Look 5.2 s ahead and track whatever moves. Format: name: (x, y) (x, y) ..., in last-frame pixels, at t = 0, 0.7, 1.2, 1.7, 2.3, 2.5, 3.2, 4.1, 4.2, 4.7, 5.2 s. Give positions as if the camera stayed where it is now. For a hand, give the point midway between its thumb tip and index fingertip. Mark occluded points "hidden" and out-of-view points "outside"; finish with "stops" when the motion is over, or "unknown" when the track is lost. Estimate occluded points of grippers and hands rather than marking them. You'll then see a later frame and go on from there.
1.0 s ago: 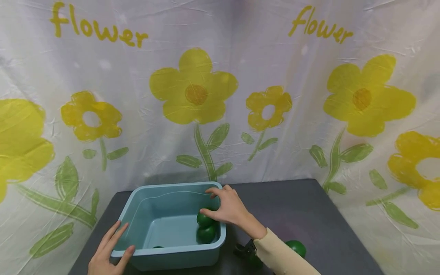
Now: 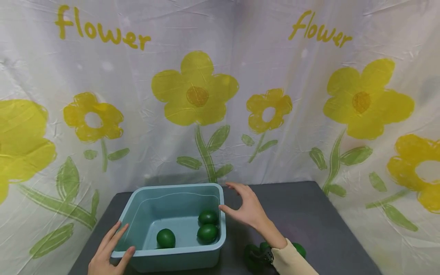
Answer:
green avocado: (297, 251) (297, 251) (297, 251) (297, 251) (296, 252) (296, 252) (297, 247) (284, 208) (280, 205) (257, 201) (235, 198)
right hand: (218, 194) (257, 192) (273, 212) (285, 235) (286, 245) (287, 246) (289, 241) (276, 203) (272, 201) (250, 198) (227, 194)

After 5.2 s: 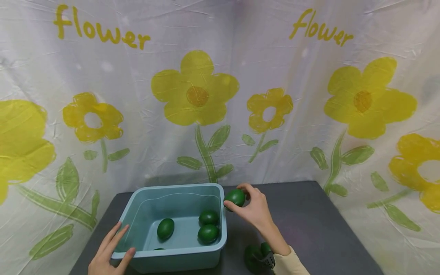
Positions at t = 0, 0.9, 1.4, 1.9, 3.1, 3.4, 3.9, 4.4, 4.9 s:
green avocado: (235, 199) (211, 203) (210, 206) (185, 221) stops
right hand: (227, 195) (202, 201) (200, 205) (204, 202) (254, 188) (261, 194) (260, 215) (260, 234) (256, 242)

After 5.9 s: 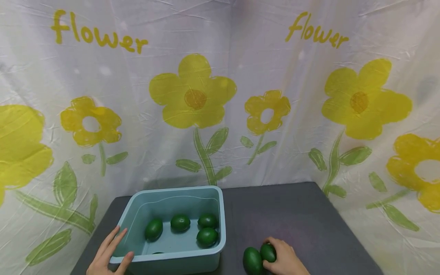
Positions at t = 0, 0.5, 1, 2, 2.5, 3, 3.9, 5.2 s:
green avocado: (268, 253) (268, 252) (269, 246) (269, 228) (265, 215) (255, 206) (226, 199) (205, 217)
right hand: (257, 253) (259, 252) (258, 245) (258, 226) (255, 213) (245, 203) (217, 197) (196, 215)

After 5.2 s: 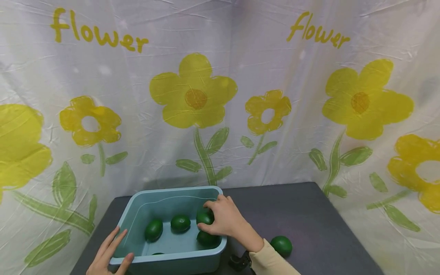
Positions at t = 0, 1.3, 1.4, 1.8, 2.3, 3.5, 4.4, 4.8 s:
green avocado: (206, 218) (209, 247) stops
green avocado: (280, 247) (280, 247) (280, 247) (280, 247) (280, 247) (282, 250) (282, 235) (279, 227)
right hand: (196, 216) (243, 201) (246, 202) (258, 209) (270, 219) (273, 244) (274, 229) (271, 221)

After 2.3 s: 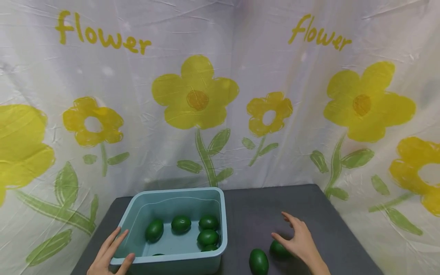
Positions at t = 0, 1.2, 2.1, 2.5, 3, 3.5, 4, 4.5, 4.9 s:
green avocado: (280, 249) (283, 252) (283, 237) (280, 229) (269, 220) (254, 210) (237, 202) (224, 202) (215, 207)
right hand: (271, 221) (273, 246) (275, 230) (272, 223) (261, 215) (247, 206) (231, 199) (217, 198) (207, 204)

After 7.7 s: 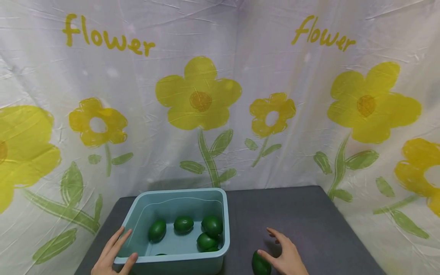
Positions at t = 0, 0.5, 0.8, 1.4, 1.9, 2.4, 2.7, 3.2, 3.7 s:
green avocado: (261, 263) (261, 263) (261, 264) (263, 261) (263, 246) (256, 229) (249, 219) (228, 210) (210, 212)
right hand: (258, 237) (259, 252) (257, 260) (259, 258) (257, 241) (252, 226) (245, 216) (225, 207) (206, 208)

